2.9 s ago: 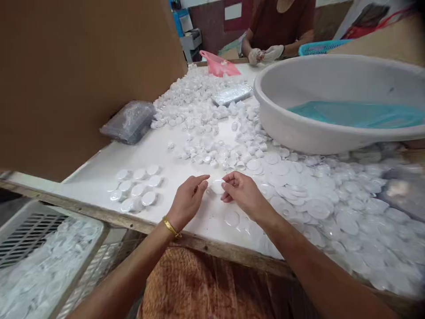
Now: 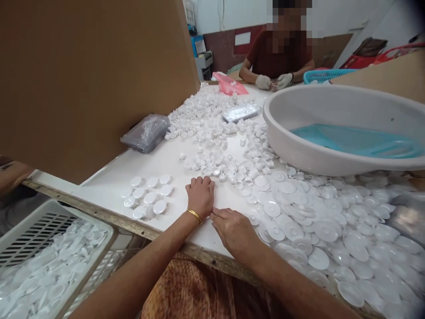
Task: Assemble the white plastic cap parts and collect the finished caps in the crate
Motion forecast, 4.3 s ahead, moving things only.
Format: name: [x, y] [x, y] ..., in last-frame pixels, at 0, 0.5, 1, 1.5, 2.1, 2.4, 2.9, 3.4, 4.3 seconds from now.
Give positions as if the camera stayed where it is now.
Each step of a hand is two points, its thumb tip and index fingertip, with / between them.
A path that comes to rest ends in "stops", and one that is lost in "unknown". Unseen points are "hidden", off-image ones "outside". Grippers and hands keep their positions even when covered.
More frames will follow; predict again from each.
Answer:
left hand: [212, 181]/[211, 185] [225, 178]/[225, 172] [209, 195]/[210, 182] [220, 215]/[221, 210] [216, 202]/[213, 202] [222, 201]/[220, 202] [222, 201]/[220, 203] [220, 200]/[219, 198] [187, 217]/[187, 212]
right hand: [216, 221]/[209, 218] [218, 217]/[210, 209] [233, 204]/[227, 194] [233, 201]/[227, 194] [228, 209]/[223, 197] [226, 211]/[222, 188] [224, 212]/[223, 190] [223, 211]/[222, 203] [230, 200]/[226, 189]

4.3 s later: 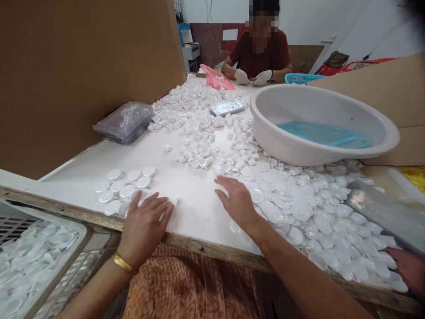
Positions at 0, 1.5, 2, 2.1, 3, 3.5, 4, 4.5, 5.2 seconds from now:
white plastic disc: hidden hidden [235, 190] [232, 190] [203, 195] [201, 196] hidden hidden [159, 194]
left hand: [175, 209]/[175, 205] [225, 178]/[226, 175] [209, 175]/[209, 179] [206, 177]/[205, 181] [203, 193]/[204, 189] [201, 185]/[198, 185] [206, 179]/[206, 179] [190, 178]/[191, 180] [235, 184]/[235, 183]
right hand: [218, 191]/[215, 181] [218, 194]/[223, 193] [234, 194]/[237, 186] [235, 191]/[237, 185] [216, 194]/[210, 193] [210, 200]/[204, 198] [214, 204]/[204, 200] [212, 204]/[207, 190] [215, 207]/[214, 199]

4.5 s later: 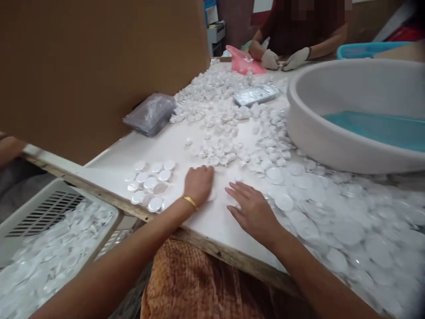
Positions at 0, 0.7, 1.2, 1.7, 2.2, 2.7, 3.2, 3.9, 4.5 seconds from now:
white plastic disc: hidden hidden hidden [231, 199] [231, 203] hidden hidden [187, 183] [187, 183]
white plastic disc: hidden hidden hidden hidden hidden hidden hidden [283, 195] [245, 186]
left hand: [210, 175]/[211, 176] [261, 187]/[261, 186] [260, 175]/[254, 180] [233, 199]/[229, 199] [231, 197]/[226, 200] [232, 181]/[230, 184] [218, 180]/[218, 180] [245, 183]/[246, 178] [246, 187]/[243, 184]
right hand: [233, 206]/[227, 190] [236, 208]/[234, 199] [235, 210]/[233, 197] [228, 206]/[234, 202] [238, 206]/[234, 202] [242, 217]/[233, 204] [228, 218]/[223, 200] [281, 202]/[278, 192] [255, 188]/[253, 179]

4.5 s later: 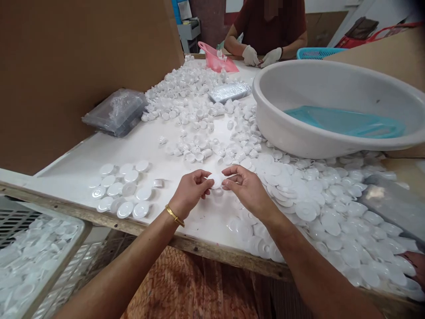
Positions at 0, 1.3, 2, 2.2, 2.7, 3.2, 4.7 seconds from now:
white plastic disc: [216, 181] [219, 186] [189, 188] [181, 188] [158, 189] stops
left hand: [218, 182]/[216, 179] [219, 187]/[223, 183] [175, 152]/[171, 140] [176, 138]/[172, 133] [211, 153]/[210, 145] [207, 192]/[203, 203] [218, 194]/[214, 189]
right hand: [226, 181]/[224, 174] [228, 199]/[219, 190] [225, 197]/[217, 189] [227, 195]/[219, 189] [232, 187]/[228, 175] [228, 185]/[228, 180] [227, 187]/[229, 185]

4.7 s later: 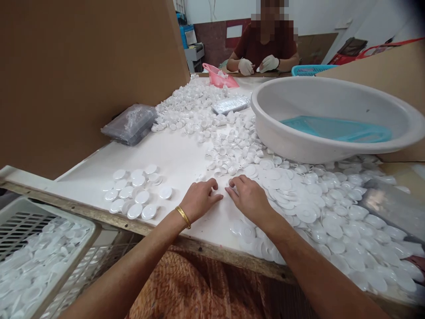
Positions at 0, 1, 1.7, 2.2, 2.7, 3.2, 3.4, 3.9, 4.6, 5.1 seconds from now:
white plastic disc: hidden hidden hidden hidden hidden [203, 206] [203, 207] [204, 208] [202, 208] [176, 202]
left hand: [221, 196]/[217, 191] [221, 182]/[224, 177] [208, 163]/[208, 170] [201, 170]/[203, 173] [229, 200]/[232, 199] [201, 204]/[201, 202] [202, 204]/[201, 203] [204, 205]/[202, 203] [203, 208]/[191, 216] [171, 197]/[167, 193]
right hand: [229, 189]/[231, 187] [230, 191]/[231, 194] [232, 187]/[232, 191] [249, 181]/[248, 186] [243, 182]/[242, 184] [214, 209]/[209, 205] [211, 213]/[204, 208] [210, 213]/[203, 209] [210, 225]/[200, 219] [222, 195]/[216, 190]

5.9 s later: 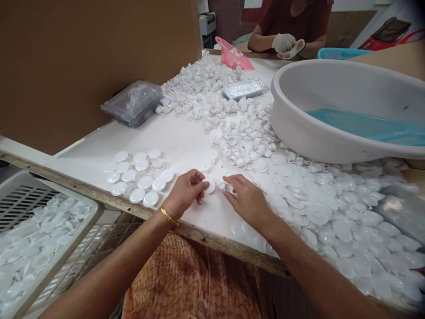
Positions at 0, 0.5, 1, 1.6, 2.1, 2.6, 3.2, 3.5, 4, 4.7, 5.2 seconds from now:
white plastic disc: [209, 185] [215, 184] [216, 186] [218, 188] [217, 190] [202, 187] [184, 183] [172, 186] stops
white plastic disc: hidden hidden hidden hidden hidden hidden hidden hidden [225, 194] [220, 192] [220, 186]
left hand: [210, 183]/[204, 183] [216, 182]/[212, 180] [217, 184]/[212, 183] [219, 187]/[214, 185] [215, 187]/[211, 182] [206, 202]/[214, 188] [185, 195]/[187, 184] [249, 225]/[244, 212] [232, 197]/[232, 191] [224, 191]/[223, 189] [223, 190]/[225, 187]
right hand: [227, 191]/[223, 179] [220, 191]/[219, 185] [224, 190]/[220, 185] [218, 193]/[222, 189] [221, 197]/[219, 183] [220, 202]/[214, 191] [244, 180]/[236, 174] [250, 184]/[247, 185] [240, 192]/[232, 187] [230, 197]/[223, 186] [229, 200]/[221, 193]

